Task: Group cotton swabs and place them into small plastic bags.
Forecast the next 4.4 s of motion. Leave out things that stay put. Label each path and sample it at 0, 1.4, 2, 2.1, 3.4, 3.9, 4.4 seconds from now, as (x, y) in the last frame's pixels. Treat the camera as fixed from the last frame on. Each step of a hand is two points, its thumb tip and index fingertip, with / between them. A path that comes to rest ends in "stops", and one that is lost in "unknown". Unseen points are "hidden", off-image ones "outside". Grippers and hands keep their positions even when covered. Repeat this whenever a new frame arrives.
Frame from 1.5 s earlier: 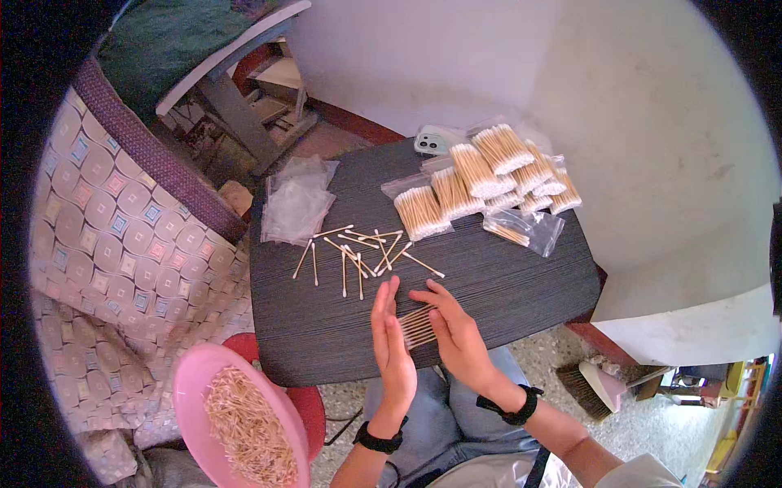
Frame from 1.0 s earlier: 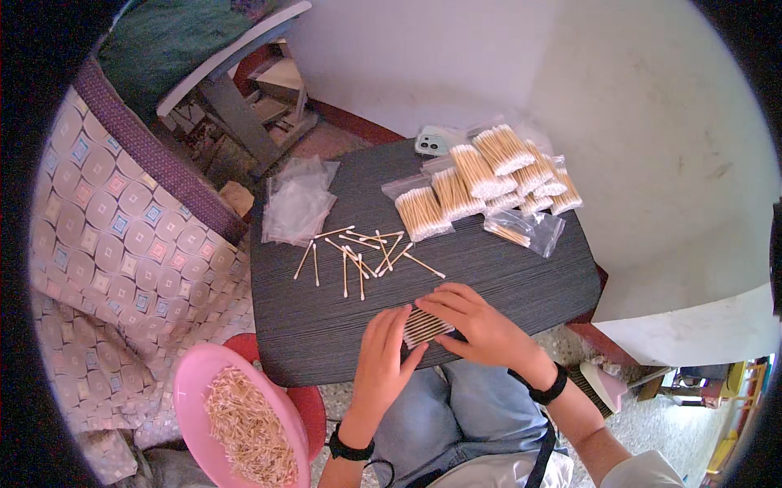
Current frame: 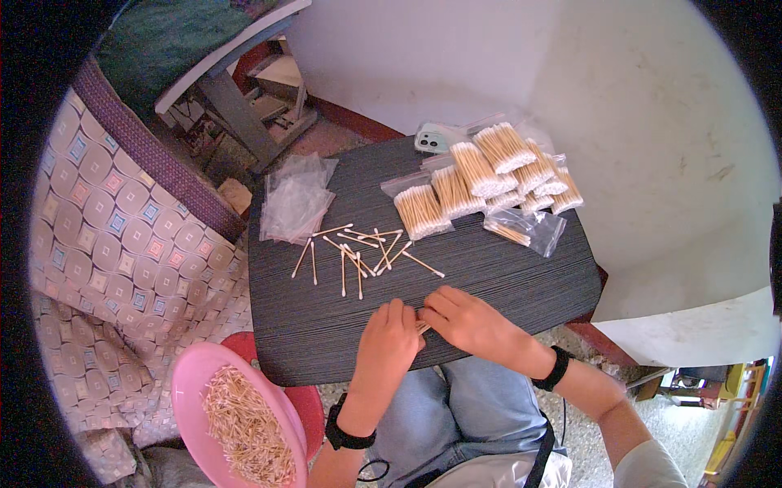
bundle of cotton swabs: (423, 327) (426, 332) (441, 331) (442, 333) (452, 336) (458, 332) (505, 327)
left hand: (415, 333)/(408, 323) (419, 336)/(425, 316) (423, 338)/(428, 321) (425, 338)/(429, 322) (437, 340)/(443, 327) (440, 339)/(438, 322) (490, 326)/(493, 320)
right hand: (441, 330)/(429, 314) (447, 338)/(436, 326) (448, 337)/(438, 323) (450, 338)/(439, 323) (471, 337)/(452, 319) (473, 329)/(463, 306) (516, 333)/(515, 319)

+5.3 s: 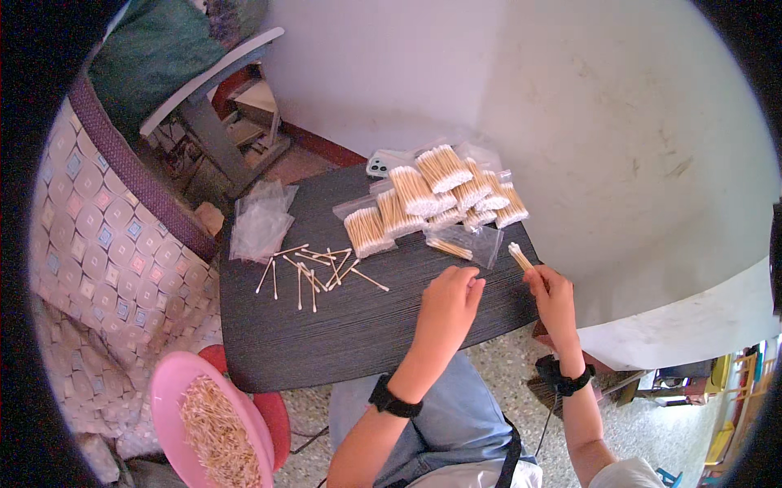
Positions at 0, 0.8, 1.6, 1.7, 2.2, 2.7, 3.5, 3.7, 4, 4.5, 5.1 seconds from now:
bundle of cotton swabs: (523, 260) (500, 267) (467, 276) (466, 278) hidden hidden hidden hidden hidden hidden hidden
small clear bag with swabs: (464, 244) (460, 247) (453, 264) (450, 270) (443, 283) (425, 288) (408, 309) (408, 306) (417, 309) (411, 311) (409, 306)
left hand: (482, 281)/(475, 270) (488, 265)/(483, 267) (451, 269)/(455, 251) (456, 274)/(458, 263) (438, 284)/(436, 277) (420, 280)/(416, 276) (401, 282)/(397, 279) (400, 283)/(397, 281) (409, 291)/(407, 286) (394, 330)/(391, 320) (392, 311)/(395, 305)
right hand: (527, 273)/(526, 279) (508, 277)/(506, 288) (474, 280)/(475, 285) (470, 281)/(471, 283) (451, 286)/(444, 271) (442, 285)/(439, 276) (424, 323)/(417, 300) (418, 330)/(411, 308) (421, 322)/(414, 307) (426, 315)/(423, 307) (422, 315)/(424, 304)

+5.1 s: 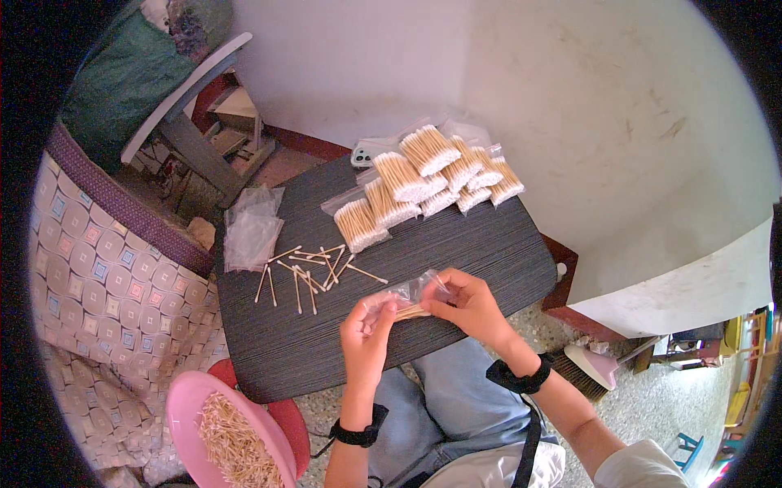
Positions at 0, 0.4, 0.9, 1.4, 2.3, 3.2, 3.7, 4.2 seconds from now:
small clear bag with swabs: (409, 298) (415, 301) (418, 300) (418, 301) (414, 297) (413, 306) (415, 303) (464, 221)
left hand: (393, 304)/(396, 297) (389, 297)/(391, 291) (406, 319)/(401, 303) (408, 318)/(405, 306) (396, 304)/(405, 300) (375, 302)/(398, 298) (369, 301)/(388, 306) (341, 316)/(358, 317)
right hand: (425, 305)/(425, 293) (427, 306)/(432, 267) (431, 313)/(425, 280) (430, 303)/(423, 294) (425, 290)/(438, 293) (418, 298)/(444, 299) (442, 284)/(449, 287) (484, 224)/(497, 201)

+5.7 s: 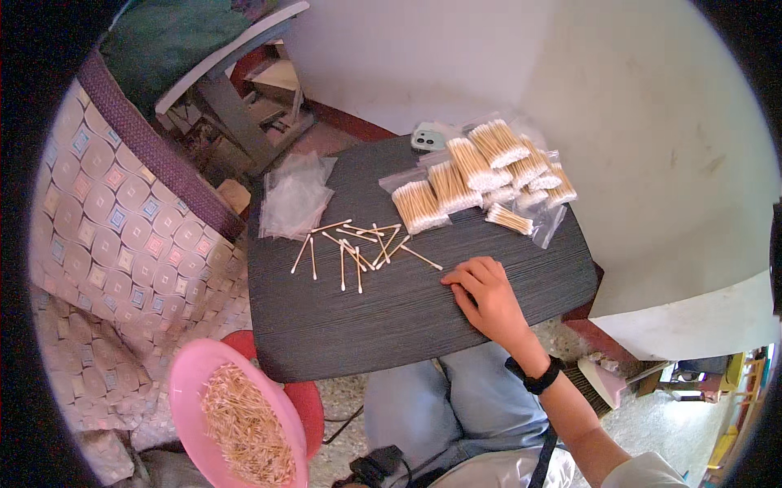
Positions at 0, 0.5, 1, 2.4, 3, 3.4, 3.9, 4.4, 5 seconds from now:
bunch of cotton swabs: (354, 257) (354, 255) (371, 277) (390, 311) (386, 321) (402, 324) (412, 323) (415, 323) (404, 332)
single cotton swab: (422, 257) (422, 257) (415, 255) hidden hidden (439, 271) (439, 271) (449, 272) hidden
left hand: outside (377, 282)/(373, 250) (379, 293)/(379, 260) (378, 299)/(382, 289) (373, 308)/(373, 295) (412, 351)/(390, 312) (405, 341)/(402, 307) (395, 337)/(397, 314) (398, 327)/(390, 297)
right hand: (456, 288)/(450, 280) (458, 291)/(452, 286) (420, 293)/(407, 257) (405, 310)/(396, 297) (405, 321)/(403, 309) (431, 346)/(414, 315) (440, 343)/(421, 308) (471, 281)/(468, 273) (416, 331)/(400, 304)

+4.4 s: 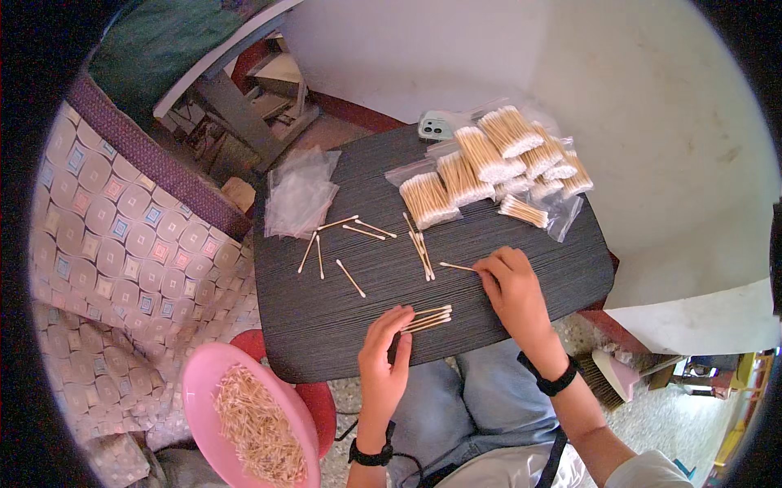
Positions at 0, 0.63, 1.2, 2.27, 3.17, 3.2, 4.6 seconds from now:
left hand: (407, 335)/(408, 311) (408, 325)/(400, 294) (410, 328)/(401, 296) (419, 313)/(406, 276) (429, 316)/(420, 279) (430, 319)/(422, 281) (371, 296)/(378, 279)
right hand: (483, 276)/(480, 268) (427, 328)/(411, 302) (446, 289)/(434, 272) (452, 319)/(446, 284) (451, 340)/(460, 297) (453, 338)/(461, 296) (432, 300)/(420, 284)

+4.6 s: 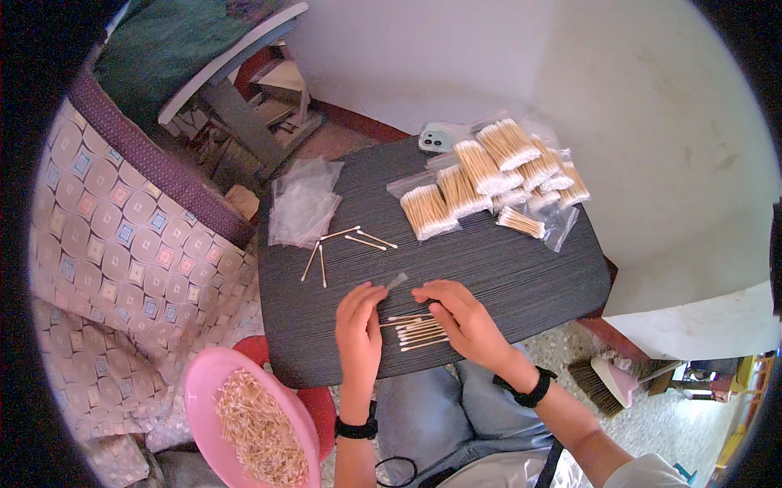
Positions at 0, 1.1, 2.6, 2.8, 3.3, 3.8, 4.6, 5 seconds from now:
left hand: (373, 304)/(379, 287) (372, 312)/(385, 289) (371, 315)/(376, 277) (393, 316)/(384, 283) (420, 345)/(415, 304) (420, 336)/(417, 318) (425, 331)/(413, 323) (433, 338)/(417, 328)
right hand: (432, 308)/(420, 293) (433, 316)/(418, 296) (427, 307)/(423, 273) (428, 324)/(425, 279) (446, 339)/(421, 299) (442, 331)/(435, 320) (444, 328)/(441, 320) (448, 336)/(443, 326)

